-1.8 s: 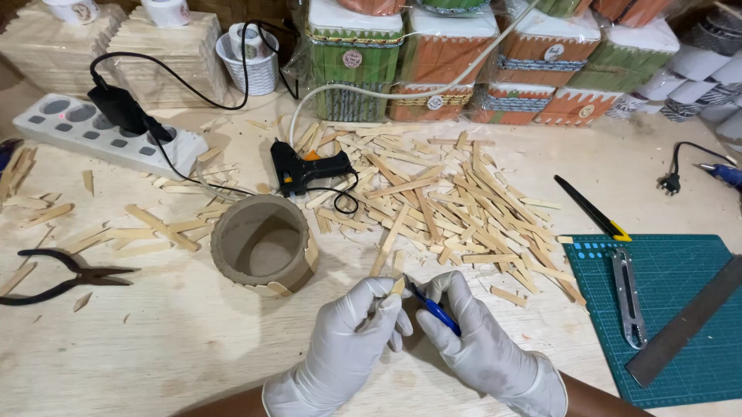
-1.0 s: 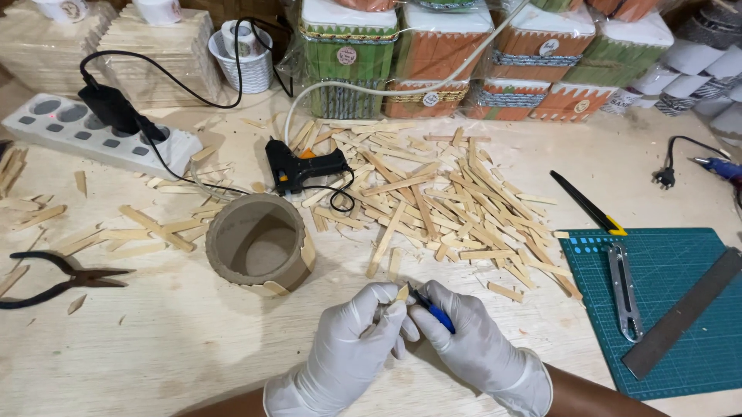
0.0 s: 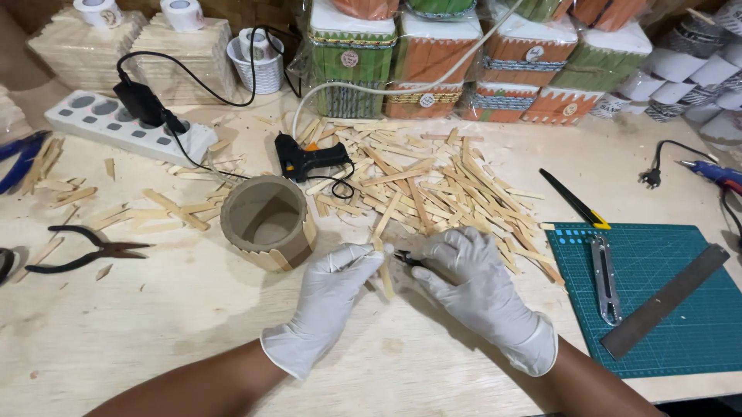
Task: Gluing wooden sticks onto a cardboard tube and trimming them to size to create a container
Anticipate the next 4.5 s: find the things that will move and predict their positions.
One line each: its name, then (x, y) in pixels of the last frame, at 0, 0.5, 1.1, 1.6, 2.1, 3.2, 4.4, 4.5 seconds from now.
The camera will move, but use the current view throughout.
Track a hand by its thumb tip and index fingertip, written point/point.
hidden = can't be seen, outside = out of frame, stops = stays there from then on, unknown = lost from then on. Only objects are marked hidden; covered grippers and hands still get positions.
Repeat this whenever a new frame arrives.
pointed wooden stick: (384, 269) (393, 267) (391, 265) (295, 195) (217, 137) (241, 143) (235, 149) (235, 149)
black hot glue gun: (307, 156) (307, 156) (307, 156) (307, 156) (302, 156) (298, 132) (292, 139) (291, 139)
left hand: (381, 259)/(387, 250) (374, 263)/(383, 244) (367, 261)/(381, 255) (116, 130)/(121, 132) (214, 125)/(207, 122) (230, 148)/(226, 146) stops
right hand: (413, 274)/(416, 254) (413, 293)/(419, 299) (410, 276)/(418, 283) (343, 184)/(347, 159) (318, 171)/(311, 137) (274, 139)/(287, 138) (281, 148)/(289, 147) (275, 151)/(285, 150)

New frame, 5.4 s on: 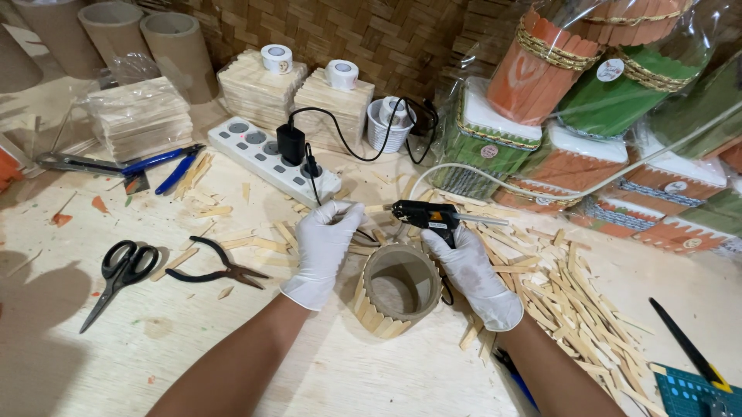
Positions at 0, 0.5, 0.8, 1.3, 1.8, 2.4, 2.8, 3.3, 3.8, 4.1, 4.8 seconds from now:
pointed wooden stick: (370, 210) (369, 210) (370, 209) (368, 210) (354, 186) (346, 181) (368, 187) (487, 313) (490, 386) (489, 366) (525, 334)
black hot glue gun: (428, 215) (429, 214) (429, 214) (425, 216) (438, 201) (416, 217) (421, 217) (430, 226) stops
cardboard tube clad with wooden sticks: (397, 290) (397, 290) (397, 290) (397, 290) (397, 290) (397, 290) (397, 290) (397, 290) (397, 290) (397, 290) (389, 273)
left hand: (366, 209)/(367, 208) (367, 209)/(367, 207) (367, 209)/(368, 209) (366, 209)/(365, 207) (334, 195)/(334, 196) (320, 191)/(322, 191) (338, 192)/(340, 198) (443, 270)/(447, 280) (474, 355)/(470, 356) (491, 389)/(496, 307) (415, 314)/(395, 308)
right hand: (411, 223)/(416, 229) (417, 225)/(428, 240) (413, 224)/(425, 239) (414, 223)/(425, 232) (433, 216)/(439, 209) (437, 233)/(429, 208) (455, 220)/(447, 200) (532, 339)/(509, 310) (519, 407)/(501, 375) (518, 412)/(510, 400) (541, 367)/(538, 366)

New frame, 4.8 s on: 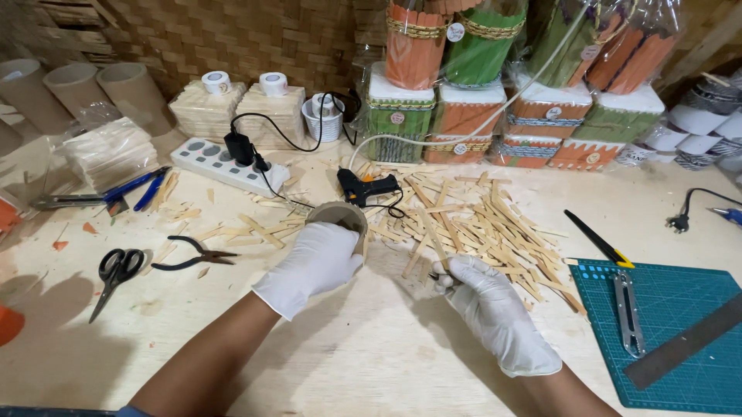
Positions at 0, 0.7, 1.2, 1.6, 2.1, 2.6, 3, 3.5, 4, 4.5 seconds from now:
pointed wooden stick: (436, 243) (392, 286) (393, 285) (390, 290) (388, 288) (388, 288) (386, 288) (387, 289) (390, 302) (387, 303)
cardboard tube clad with wooden sticks: (339, 232) (398, 278) (397, 280) (396, 282) (394, 283) (393, 282) stops
left hand: (357, 253)/(342, 253) (387, 293)/(396, 274) (385, 297)/(394, 274) (385, 298)/(393, 271) (379, 286)/(394, 267) (377, 282)/(392, 264) (378, 282)/(391, 266) (373, 283)/(384, 263) (379, 293)/(388, 274) (379, 297)/(386, 280)
right hand: (452, 265)/(449, 265) (426, 302)/(425, 290) (428, 304)/(422, 286) (428, 306)/(418, 289) (428, 306)/(417, 291) (430, 305)/(415, 290) (426, 303)/(412, 288) (431, 293)/(428, 287) (429, 313)/(433, 299) (424, 311)/(425, 297)

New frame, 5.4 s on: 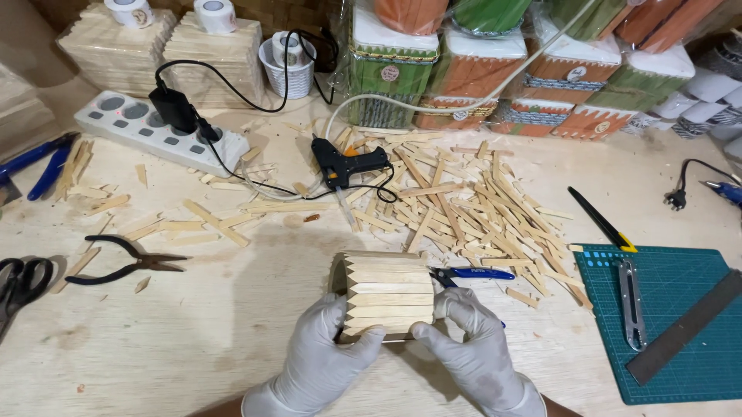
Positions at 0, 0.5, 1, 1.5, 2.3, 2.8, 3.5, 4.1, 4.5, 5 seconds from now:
pointed wooden stick: (387, 329) (383, 311) (382, 311) (342, 254) (325, 285) (321, 289) (314, 295) stops
cardboard tube clad with wooden sticks: (384, 295) (379, 286) (381, 287) (340, 253) (298, 271) (304, 259) stops
long flat wooden stick: hidden hidden hidden hidden hidden hidden hidden (516, 194) (479, 227) (471, 239)
left hand: (378, 323)/(376, 309) (373, 309)/(373, 284) (375, 307)/(377, 284) (323, 248)/(334, 228) (307, 291)/(302, 269) (439, 328)/(432, 246) (451, 321)/(462, 281) (447, 308)/(461, 280) (426, 273)/(441, 251) (411, 259)/(409, 260)
right hand: (416, 329)/(430, 326) (410, 331)/(418, 305) (414, 328)/(420, 302) (428, 334)/(427, 302) (615, 337)/(595, 329) (548, 262)/(539, 258) (514, 224)/(514, 222) (558, 209)/(555, 205) (522, 227)/(523, 223) (501, 251)/(502, 222)

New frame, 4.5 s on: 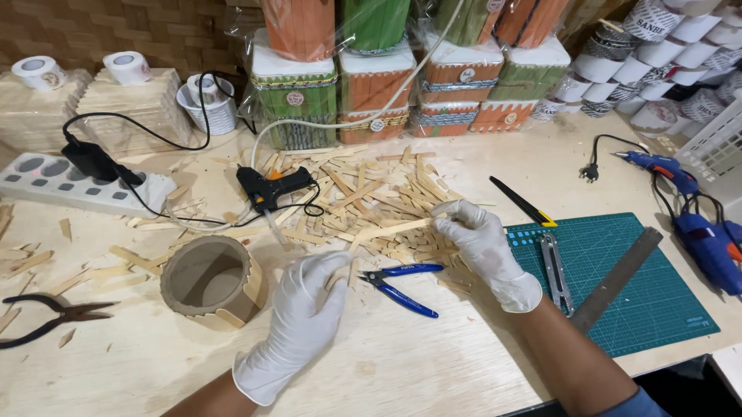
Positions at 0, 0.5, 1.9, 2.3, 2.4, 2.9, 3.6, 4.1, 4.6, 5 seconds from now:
pointed wooden stick: (231, 319) (231, 319) hidden hidden hidden hidden (330, 325) (328, 334) (318, 349) (318, 351)
cardboard tube clad with wooden sticks: (213, 283) (213, 283) (213, 283) (213, 283) (220, 282) (216, 282) (331, 320) (330, 324) (319, 335) (320, 337)
long flat wooden stick: (397, 228) (389, 240) (379, 246) (437, 220) (435, 228) (413, 336) (353, 328) (350, 332) (339, 348) (338, 350)
left hand: (338, 279)/(347, 256) (331, 269)/(329, 270) (339, 291)/(337, 260) (262, 310)/(214, 272) (245, 328)/(204, 292) (215, 313)/(217, 305) (326, 355)/(332, 309) (328, 361)/(330, 320) (296, 366)/(317, 346) (296, 372)/(319, 341)
right hand: (435, 222)/(434, 218) (417, 247)/(414, 220) (406, 244)/(415, 241) (446, 221)/(446, 220) (443, 228)/(442, 228) (427, 344)/(418, 348) (401, 346)/(399, 333) (390, 337)/(393, 340) (387, 347)/(388, 342) (384, 349)/(385, 344)

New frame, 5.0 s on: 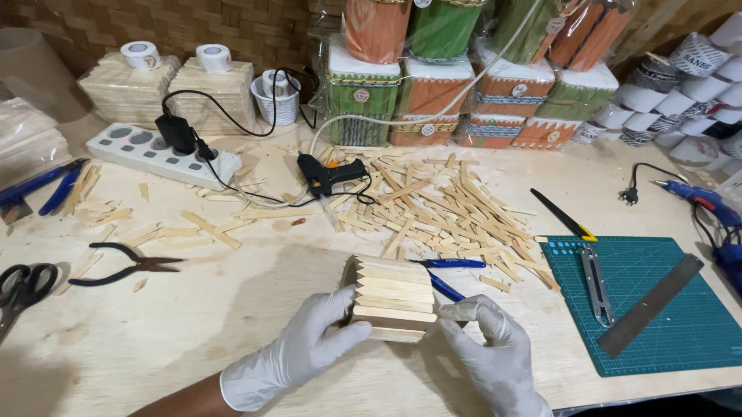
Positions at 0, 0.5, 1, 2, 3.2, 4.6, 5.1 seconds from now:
blue-handled flush cutters: (445, 273) (445, 273) (445, 273) (445, 273) (441, 273) (414, 313) (407, 314)
pointed wooden stick: (395, 303) (391, 304) (390, 303) (375, 288) (366, 285) (339, 273) (338, 269)
cardboard tube clad with wooden sticks: (390, 298) (382, 295) (384, 293) (374, 289) (358, 273) (340, 259) (338, 260)
long flat wooden stick: (401, 315) (397, 314) (399, 314) (390, 300) (379, 294) (359, 277) (356, 276)
left hand: (370, 323)/(387, 303) (369, 311)/(389, 294) (365, 307)/(381, 295) (352, 291)/(367, 281) (347, 295)/(354, 276) (320, 284)/(324, 255) (317, 284)/(322, 256)
right hand: (440, 323)/(442, 318) (436, 321)/(437, 314) (435, 319)/(435, 311) (462, 312)/(459, 289) (443, 300)/(462, 253) (424, 330)/(409, 333) (414, 331)/(407, 338)

